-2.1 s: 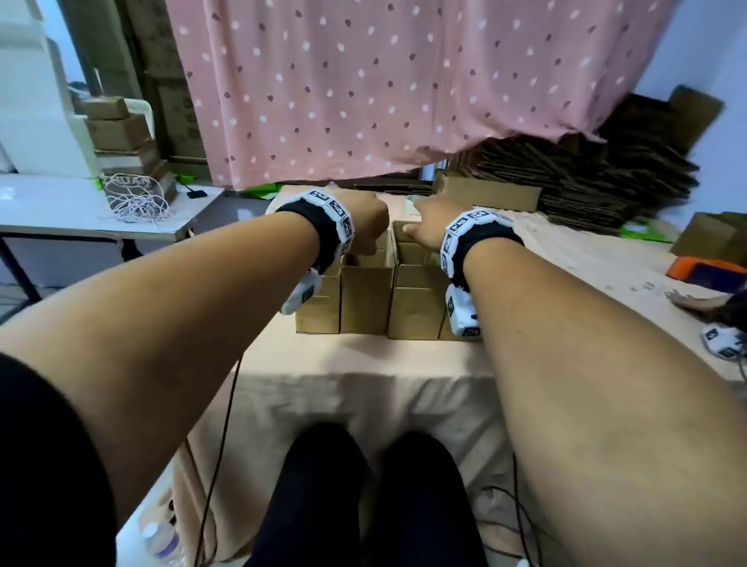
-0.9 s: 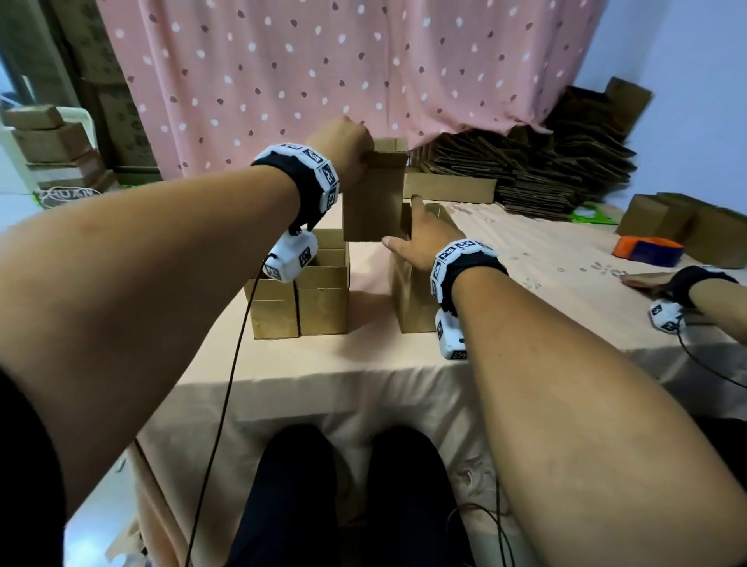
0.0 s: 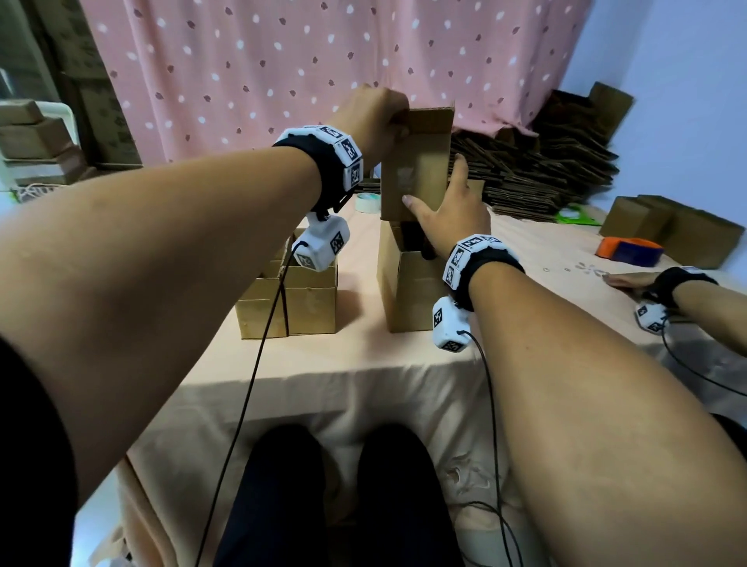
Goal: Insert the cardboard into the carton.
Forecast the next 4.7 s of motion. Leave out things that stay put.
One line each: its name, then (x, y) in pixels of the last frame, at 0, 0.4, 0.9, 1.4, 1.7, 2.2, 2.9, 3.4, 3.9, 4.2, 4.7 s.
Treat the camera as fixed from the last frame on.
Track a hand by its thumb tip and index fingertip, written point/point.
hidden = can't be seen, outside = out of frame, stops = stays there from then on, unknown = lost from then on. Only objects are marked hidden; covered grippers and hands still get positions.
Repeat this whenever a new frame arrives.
small open cardboard box insert: (416, 165) (431, 167) (433, 162) (432, 176) (428, 188) (425, 197) (423, 201) (394, 200) (362, 199) (361, 198) (368, 199)
open brown carton with flaps: (412, 276) (412, 276) (412, 276) (412, 276) (412, 276) (412, 276) (414, 279) (395, 275) (369, 274) stops
left hand: (393, 128)/(391, 128) (421, 127)/(420, 118) (433, 118)/(432, 102) (430, 136)/(428, 120) (422, 155)/(422, 141) (418, 165)/(418, 154) (416, 172)/(418, 159) (379, 178)/(381, 166) (345, 179)/(345, 167) (344, 180)/(344, 166) (365, 196)/(358, 176)
right hand: (411, 195)/(465, 157) (434, 198)/(472, 168) (440, 191)/(477, 163) (438, 205)/(472, 177) (434, 216)/(468, 188) (430, 225)/(464, 197) (426, 229)/(462, 201) (397, 233)/(427, 208) (368, 232)/(397, 207) (366, 235)/(395, 208) (385, 200)/(411, 179)

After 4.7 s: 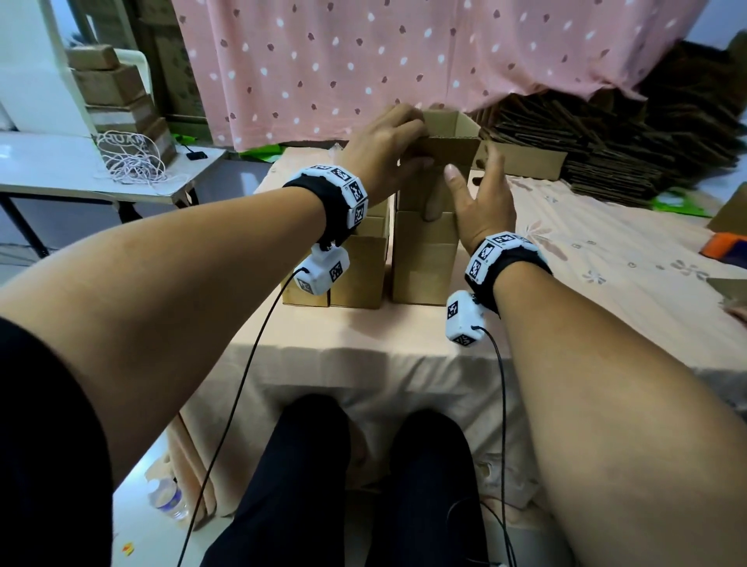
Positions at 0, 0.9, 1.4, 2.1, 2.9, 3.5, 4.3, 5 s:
open brown carton with flaps: (424, 249) (428, 241) (426, 244) (427, 240) (426, 230) stops
left hand: (430, 159)/(424, 135) (412, 119)/(430, 135) (413, 136)/(431, 140) (410, 145)/(426, 149) (405, 151)/(416, 145) (406, 162)/(419, 146) stops
right hand: (452, 166)/(486, 143) (474, 109)/(462, 122) (466, 135)/(456, 143) (460, 150)/(453, 143) (467, 159)/(456, 146) (468, 163)/(458, 144) (471, 162)/(461, 147) (474, 163)/(463, 150)

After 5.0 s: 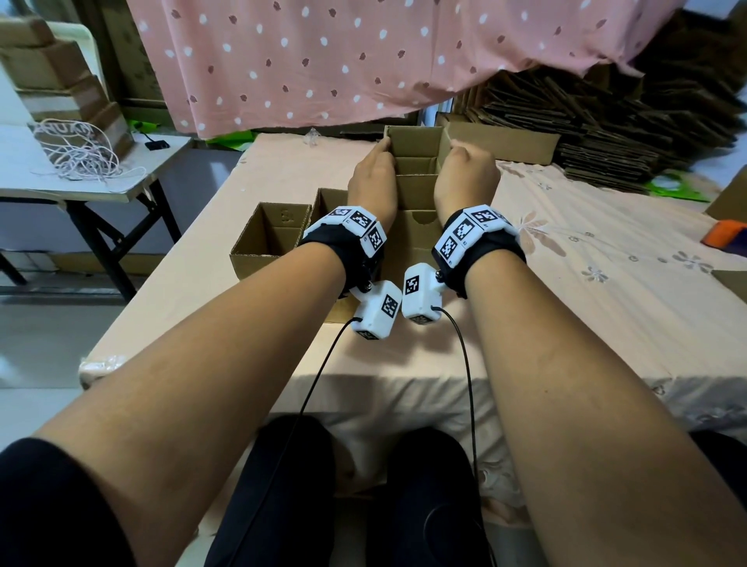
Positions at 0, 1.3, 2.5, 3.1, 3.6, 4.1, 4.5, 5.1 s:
small open cardboard box insert: (416, 167) (416, 172) (416, 178) (417, 186) (417, 187) (418, 188) (417, 189) (411, 182)
left hand: (385, 155)/(398, 140) (384, 153)/(397, 177) (374, 171)/(381, 172) (377, 174)/(387, 188) (402, 191)/(404, 193) (394, 192)/(404, 192) (395, 188)/(399, 192) (390, 189)/(398, 191)
right hand: (466, 154)/(453, 138) (458, 167)/(452, 179) unknown

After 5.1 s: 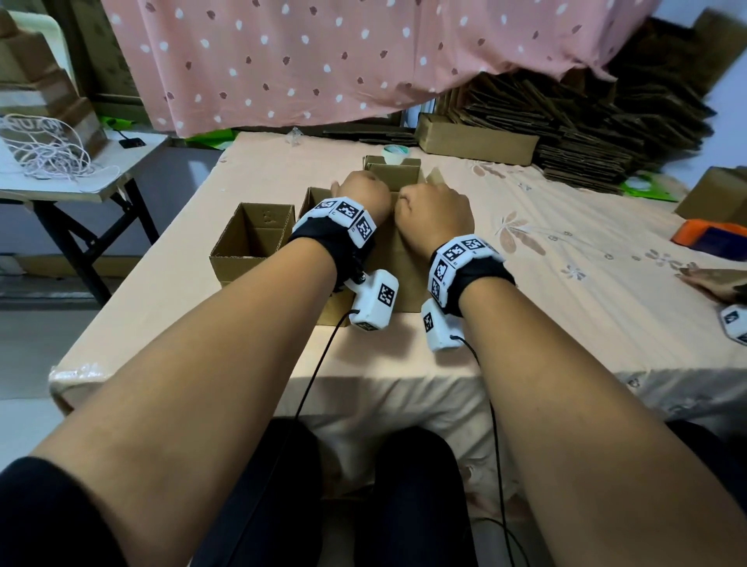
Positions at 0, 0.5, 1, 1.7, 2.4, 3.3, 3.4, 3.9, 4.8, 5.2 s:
small open cardboard box insert: (316, 200) (316, 200) (316, 200) (328, 267) (325, 233) (376, 62) (383, 71) (383, 121) (391, 145) (391, 157)
left hand: (374, 190)/(381, 192) (357, 194)/(367, 190) (363, 186)/(365, 153) (350, 268)/(346, 254) (337, 236)/(331, 229) (382, 100)/(391, 90) (391, 105)/(400, 93) (387, 148)/(389, 149) (400, 151)/(397, 138) (398, 157)/(399, 170)
right hand: (408, 193)/(406, 209) (406, 214)/(413, 231) (402, 215)/(412, 235) (401, 212)/(413, 235) (403, 207)/(413, 236) (401, 205)/(412, 233) (399, 206)/(411, 234) (400, 204)/(409, 228) (425, 209)/(434, 197) (431, 166)/(418, 152)

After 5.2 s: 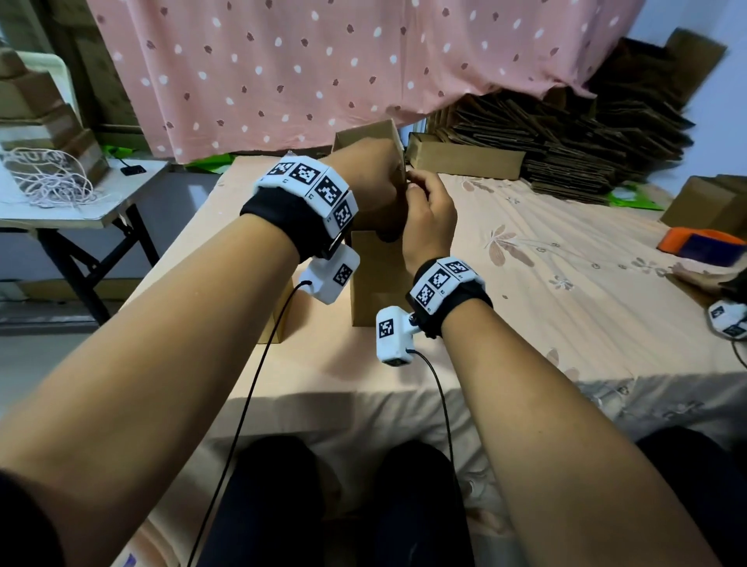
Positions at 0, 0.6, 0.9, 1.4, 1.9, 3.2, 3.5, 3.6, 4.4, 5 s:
small open cardboard box insert: (375, 181) (387, 193) (385, 186) (389, 192) (389, 195) (388, 202) stops
left hand: (382, 181)/(382, 193) (406, 170)/(395, 170) (375, 154)/(364, 138) (369, 182)/(386, 164) (369, 186)/(384, 171) (366, 194)/(374, 174) (367, 198)/(366, 168) (366, 198)/(368, 169) (365, 200)/(366, 166) (363, 202)/(373, 171)
right hand: (413, 188)/(401, 175) (432, 174)/(420, 163) (439, 154)/(423, 148) (418, 172)/(406, 158) (420, 189)/(413, 166) (425, 199)/(418, 175) (424, 200)/(418, 176) (425, 200)/(418, 177) (425, 204)/(418, 179) (424, 207)/(418, 182)

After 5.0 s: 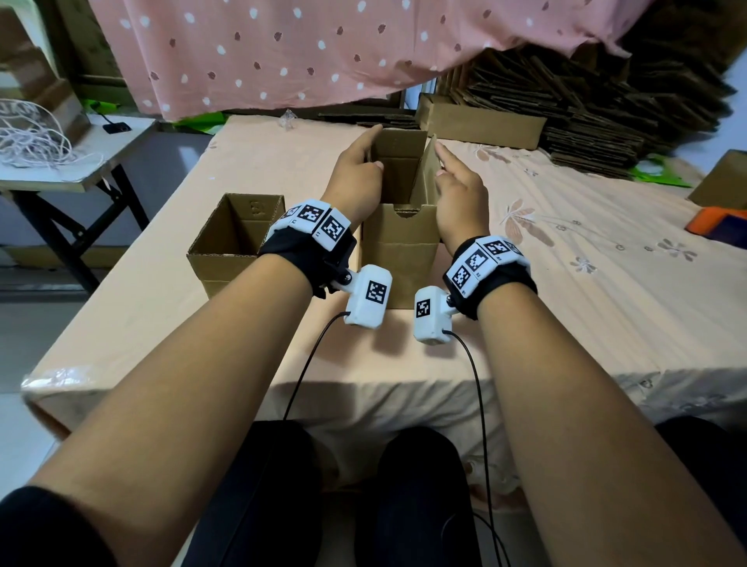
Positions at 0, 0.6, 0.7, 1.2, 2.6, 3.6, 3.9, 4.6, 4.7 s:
left hand: (372, 168)/(384, 132) (370, 172)/(394, 136) (370, 173)/(397, 139) (370, 175)/(398, 142) (375, 175)/(384, 152) (383, 179)/(382, 153) (383, 179)/(384, 162) (388, 183)/(381, 179) (387, 183)/(380, 178)
right hand: (442, 176)/(435, 146) (441, 177)/(434, 146) (442, 178)/(434, 148) (441, 180)/(433, 149) (441, 180)/(432, 153) (438, 185)/(429, 159) (436, 188)/(426, 163) (433, 186)/(415, 166) (433, 186)/(415, 167)

